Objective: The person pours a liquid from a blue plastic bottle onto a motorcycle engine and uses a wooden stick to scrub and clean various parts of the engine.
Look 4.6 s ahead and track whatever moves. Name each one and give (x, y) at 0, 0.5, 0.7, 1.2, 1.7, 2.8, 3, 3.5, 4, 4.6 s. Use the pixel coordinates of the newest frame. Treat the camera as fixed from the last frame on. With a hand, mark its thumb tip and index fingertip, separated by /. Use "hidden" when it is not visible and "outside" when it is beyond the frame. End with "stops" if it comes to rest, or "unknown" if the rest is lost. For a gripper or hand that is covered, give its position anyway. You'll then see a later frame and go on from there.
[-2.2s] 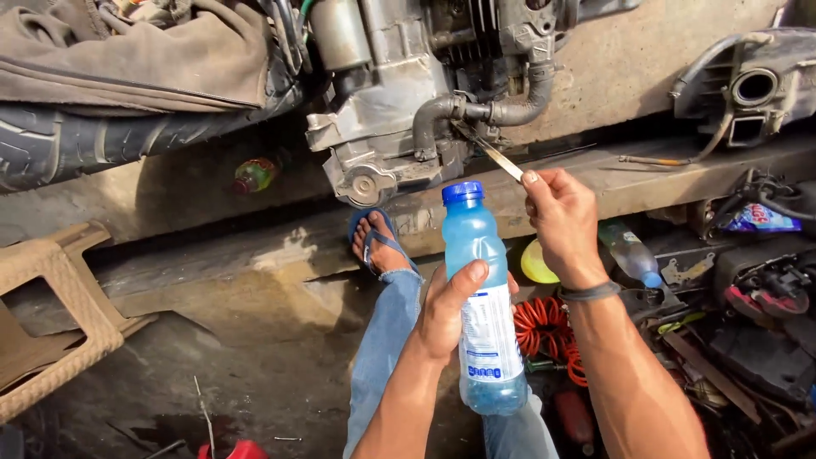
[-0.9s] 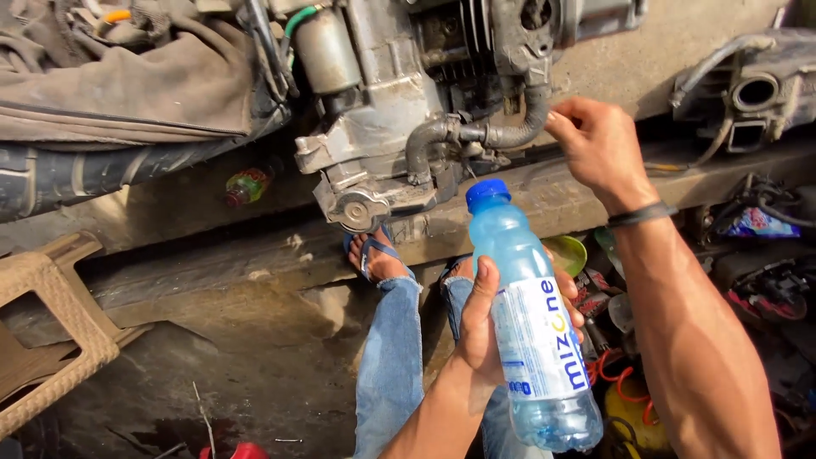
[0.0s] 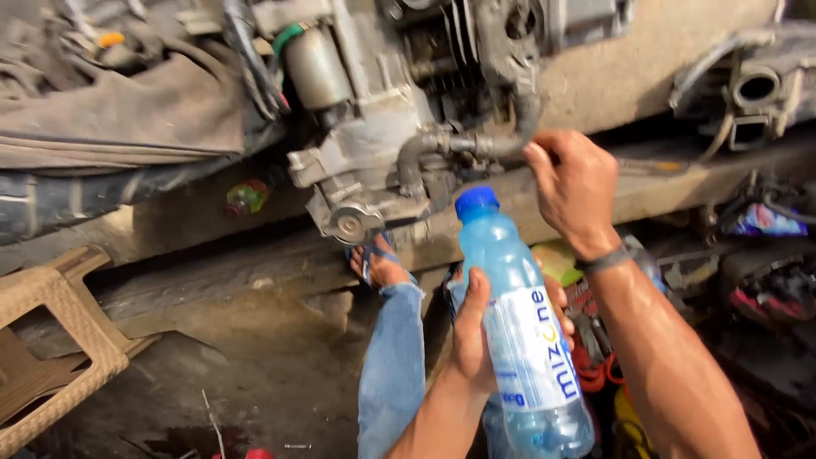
blue plastic bottle: (520, 326) (503, 328) (501, 331) (492, 335) (494, 342) (400, 352) (430, 338) (343, 381) (362, 432) (764, 395)
wooden scrubbing stick: (510, 157) (485, 171) (506, 167) (501, 166) (496, 176) (622, 142) (647, 101) (564, 63) outside hidden
left hand: (475, 273)/(539, 269) (452, 278)/(527, 267) (450, 280)/(522, 274) (447, 287)/(517, 281) (450, 289)/(518, 284) (445, 373)/(410, 284) (460, 352)/(428, 276) (372, 401)/(358, 318) (385, 420)/(320, 351) outside/(614, 322)
right hand: (527, 148)/(533, 157) (510, 171)/(517, 171) (519, 174)/(528, 173) (519, 164)/(535, 175) (520, 187)/(525, 189) (645, 190)/(627, 188) (669, 142)/(648, 142) (712, 39)/(694, 50) unknown

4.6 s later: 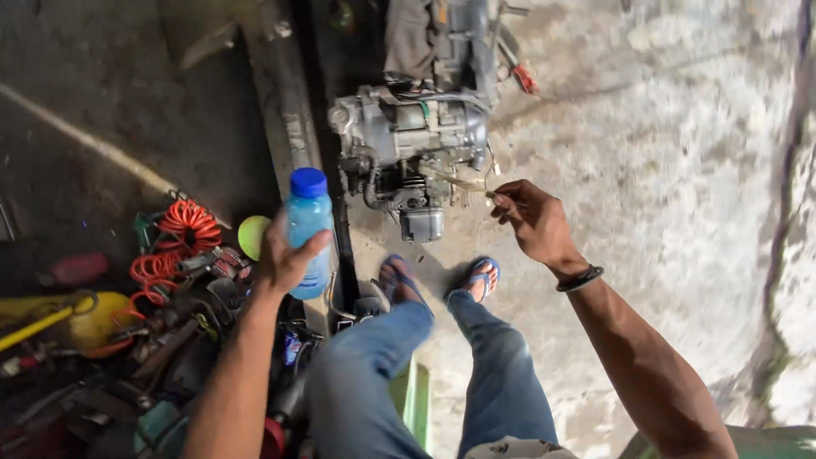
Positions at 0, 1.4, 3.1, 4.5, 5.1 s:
blue plastic bottle: (309, 232) (328, 214) (305, 206) (315, 210) (311, 209)
wooden scrubbing stick: (459, 182) (396, 168) (406, 157) (397, 165) (401, 168)
left hand: (333, 234)/(318, 206) (347, 224)/(314, 213) (347, 209)/(323, 179) (354, 208)/(324, 179) (350, 209)/(320, 186)
right hand: (494, 196)/(494, 197) (405, 162)/(409, 155) (430, 155)/(459, 165) (429, 156)/(425, 161) (420, 161)/(441, 169)

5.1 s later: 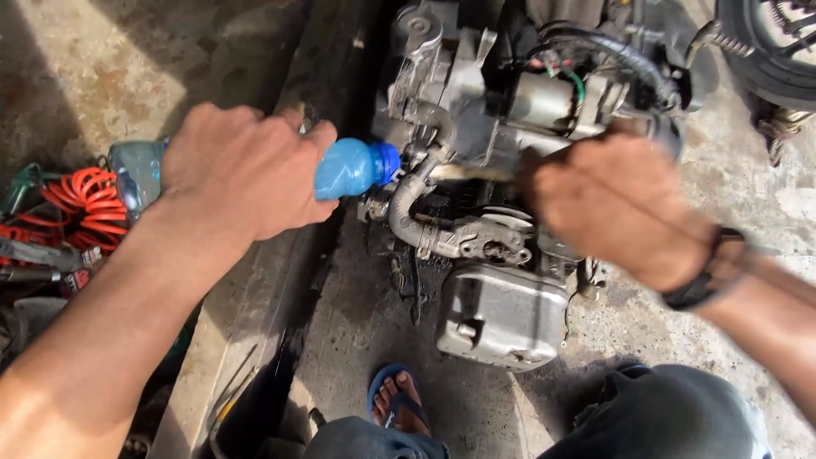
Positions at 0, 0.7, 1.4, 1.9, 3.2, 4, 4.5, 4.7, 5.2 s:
blue plastic bottle: (261, 175) (269, 202) (284, 207) (307, 217) (331, 257) (365, 252) (326, 185) (330, 178) (328, 186)
wooden scrubbing stick: (487, 173) (491, 170) (505, 153) (498, 164) (558, 115) (535, 174) (555, 161) (553, 161) (560, 156)
left hand: (346, 215)/(307, 141) (348, 225)/(307, 153) (334, 238)/(298, 166) (350, 243)/(309, 171) (371, 283)/(330, 203) (404, 271)/(372, 190) (403, 239)/(391, 139) (406, 230)/(404, 136) (402, 215)/(407, 128)
right hand: (537, 167)/(578, 199) (547, 170)/(564, 183) (608, 166)/(577, 155) (585, 194)/(549, 172) (588, 105)/(628, 103) (570, 143)/(583, 143) (595, 149)/(588, 137) (601, 144)/(592, 132) (604, 154)/(594, 151)

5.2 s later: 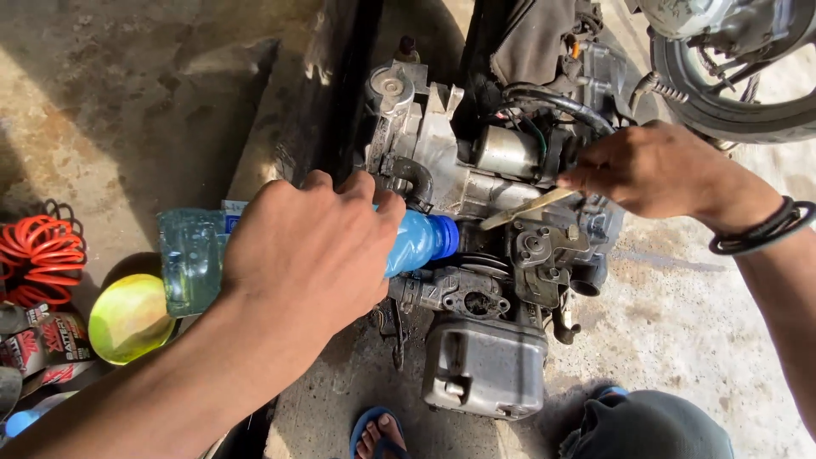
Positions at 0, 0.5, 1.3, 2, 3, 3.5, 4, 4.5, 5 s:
blue plastic bottle: (310, 250) (321, 245) (343, 234) (362, 253) (378, 284) (377, 265) (395, 259) (422, 221) (407, 214)
wooden scrubbing stick: (533, 205) (529, 227) (520, 196) (533, 211) (568, 285) (577, 275) (580, 256) (615, 256) (628, 247)
left hand: (386, 275)/(388, 188) (371, 229)/(393, 186) (406, 274)/(389, 174) (413, 286)/(395, 192) (423, 335)/(429, 230) (437, 320)/(441, 213) (458, 308)/(461, 211) (481, 270)/(483, 188) (465, 254)/(472, 185)
right hand: (574, 205)/(564, 200) (566, 206)/(572, 198) (539, 182)/(560, 181) (559, 187)/(584, 195) (636, 298)/(629, 310) (632, 285)/(634, 287) (635, 250)/(623, 250) (663, 256)/(666, 263) (673, 241)/(682, 255)

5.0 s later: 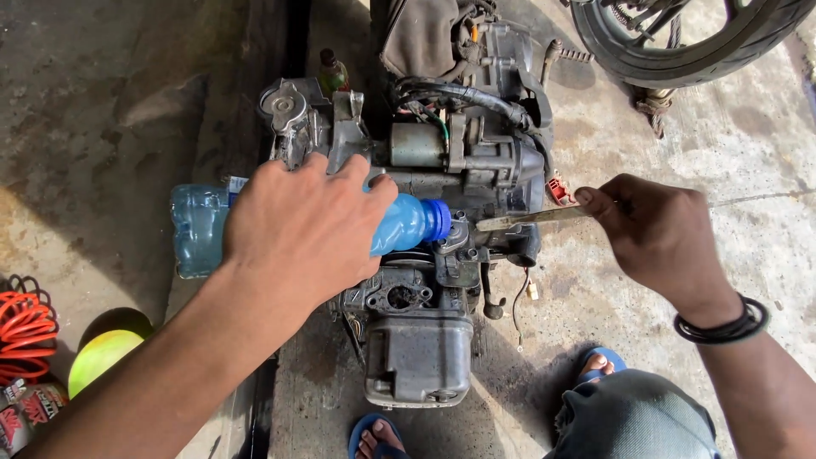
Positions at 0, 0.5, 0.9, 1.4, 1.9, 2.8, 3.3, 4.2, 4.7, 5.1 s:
blue plastic bottle: (312, 227) (309, 239) (230, 268) (241, 274) (239, 299) (307, 368) (329, 365) (336, 214) (340, 211) (345, 211)
wooden scrubbing stick: (542, 215) (569, 191) (550, 183) (508, 190) (463, 184) (549, 192) (464, 156) (512, 138) (509, 151) (536, 134)
left hand: (378, 253)/(373, 186) (362, 275)/(325, 177) (283, 292)/(222, 216) (291, 291)/(233, 221) (289, 320)/(232, 238) (363, 386)/(322, 298) (384, 377)/(322, 293) (391, 181)/(406, 148) (391, 184)/(398, 152) (400, 206)/(403, 146)
right hand: (577, 202)/(592, 213) (609, 182)/(604, 197) (595, 192)/(589, 190) (536, 204)/(555, 209) (496, 180)/(516, 179) (582, 183)/(592, 191) (491, 154)/(486, 138) (555, 80)/(567, 93) (552, 89)/(564, 100) (567, 104)/(574, 127)

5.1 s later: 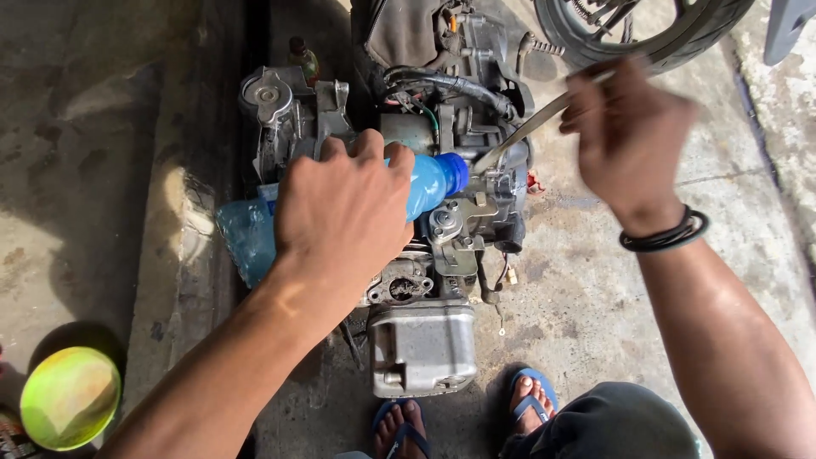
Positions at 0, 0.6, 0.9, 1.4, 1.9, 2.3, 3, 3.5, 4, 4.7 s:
blue plastic bottle: (342, 207) (393, 252) (416, 226) (415, 239) (381, 227) (371, 222) (249, 267) (276, 290) (287, 294) (286, 301)
wooden scrubbing stick: (530, 125) (567, 180) (539, 184) (521, 204) (511, 215) (512, 214) (525, 199) (536, 190) (518, 233) (491, 254)
left hand: (398, 200)/(398, 138) (436, 278)/(390, 190) (455, 252)/(406, 159) (448, 271)/(406, 184) (431, 258)/(387, 171) (416, 256)/(374, 161) (308, 292)/(224, 248) (334, 308)/(251, 263) (349, 319)/(264, 247) (341, 329)/(283, 242)
right hand: (562, 95)/(565, 117) (608, 141)/(599, 150) (562, 170)/(557, 166) (568, 175)/(572, 187) (554, 193)/(549, 196) (555, 192)/(555, 198) (561, 195)/(559, 196) (575, 174)/(561, 175) (557, 227)/(565, 227) (506, 289)/(506, 285)

